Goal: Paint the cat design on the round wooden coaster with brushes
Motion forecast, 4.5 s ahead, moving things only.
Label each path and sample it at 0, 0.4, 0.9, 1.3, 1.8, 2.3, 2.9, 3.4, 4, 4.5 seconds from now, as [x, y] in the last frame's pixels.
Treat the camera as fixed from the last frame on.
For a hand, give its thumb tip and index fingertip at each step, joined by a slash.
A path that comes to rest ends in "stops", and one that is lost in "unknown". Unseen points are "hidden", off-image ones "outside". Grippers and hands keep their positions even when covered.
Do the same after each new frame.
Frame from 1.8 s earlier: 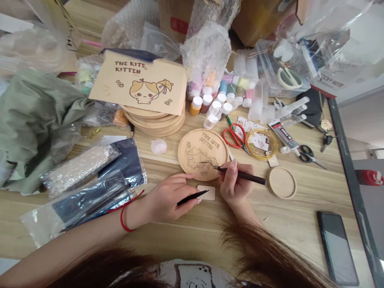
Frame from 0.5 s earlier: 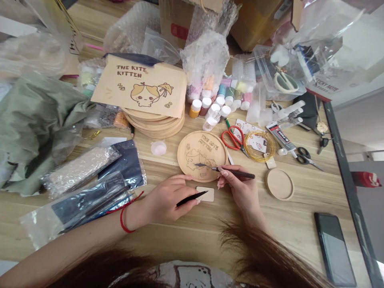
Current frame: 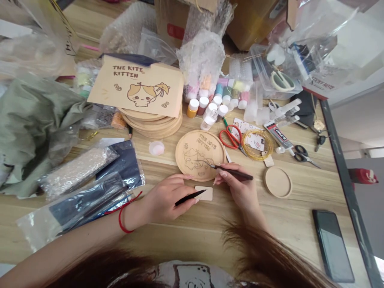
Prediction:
right hand: [222, 173]/[222, 167] [238, 167]/[238, 170] [233, 168]/[234, 170] [230, 168]/[229, 170] [229, 168]/[229, 168] [235, 166]/[234, 169] [233, 165]/[231, 168] [230, 166]/[229, 168] stops

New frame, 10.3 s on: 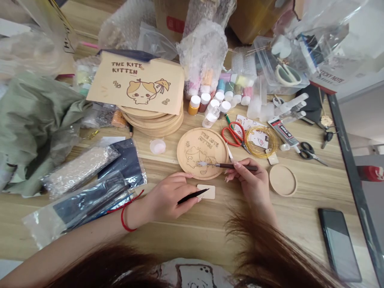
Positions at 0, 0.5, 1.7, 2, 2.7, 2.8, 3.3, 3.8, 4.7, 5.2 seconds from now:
right hand: [235, 165]/[236, 167] [233, 165]/[234, 167] [232, 166]/[233, 167] [232, 165]/[233, 166] [233, 165]/[234, 167] [235, 164]/[236, 167] [233, 165]/[234, 167] [233, 165]/[234, 167] [243, 165]/[243, 168] [240, 170]/[242, 167]

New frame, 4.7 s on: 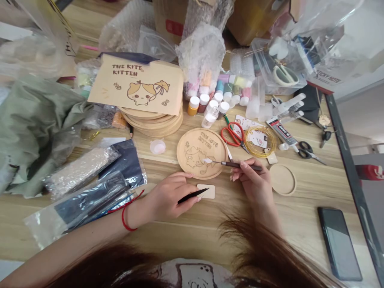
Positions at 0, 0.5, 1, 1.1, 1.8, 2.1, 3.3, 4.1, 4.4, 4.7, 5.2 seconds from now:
palette knife with dark wooden handle: [232, 165] [230, 163] [240, 157] [236, 154] [231, 151] [221, 149] [218, 163] [229, 158] [242, 150] [232, 161] [227, 163]
right hand: [242, 164]/[242, 167] [239, 169]/[241, 166] [257, 150]/[248, 156] [251, 143]/[243, 151] [238, 147]/[228, 152] [222, 147]/[222, 147] [210, 167]/[208, 163] [222, 160]/[217, 158] [248, 145]/[239, 148] [237, 161]/[236, 160] [235, 161]/[230, 163]

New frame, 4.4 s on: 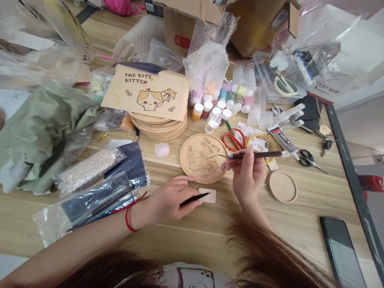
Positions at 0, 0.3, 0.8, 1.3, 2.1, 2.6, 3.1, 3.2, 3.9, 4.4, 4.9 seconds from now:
palette knife with dark wooden handle: [243, 156] [234, 166] [228, 168] [226, 167] [226, 167] [226, 167] [236, 171] [233, 169] [228, 170] stops
right hand: [249, 151]/[240, 154] [238, 166]/[237, 165] [236, 166]/[232, 168] [233, 164]/[229, 168] [233, 164]/[228, 168] [233, 164]/[229, 168] [245, 163]/[244, 170] [244, 164]/[239, 168] [235, 166]/[233, 170] stops

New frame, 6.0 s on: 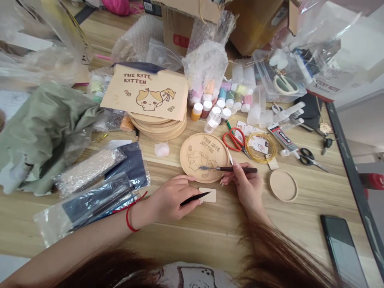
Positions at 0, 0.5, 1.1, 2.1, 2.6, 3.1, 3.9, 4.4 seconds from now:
palette knife with dark wooden handle: [228, 169] [229, 168] [244, 148] [245, 153] stops
black tweezers: [195, 198] [195, 198] [194, 198] [194, 200] [194, 198] [191, 193] [217, 192] [244, 206]
left hand: [200, 202]/[203, 198] [200, 202]/[203, 198] [199, 203]/[202, 199] [200, 204]/[204, 200] [200, 203]/[204, 200] [195, 197]/[201, 194] [202, 216]/[201, 204] [203, 207]/[198, 192]
right hand: [236, 165]/[234, 169] [237, 164]/[235, 169] [253, 165]/[251, 153] [279, 241]/[284, 217] unknown

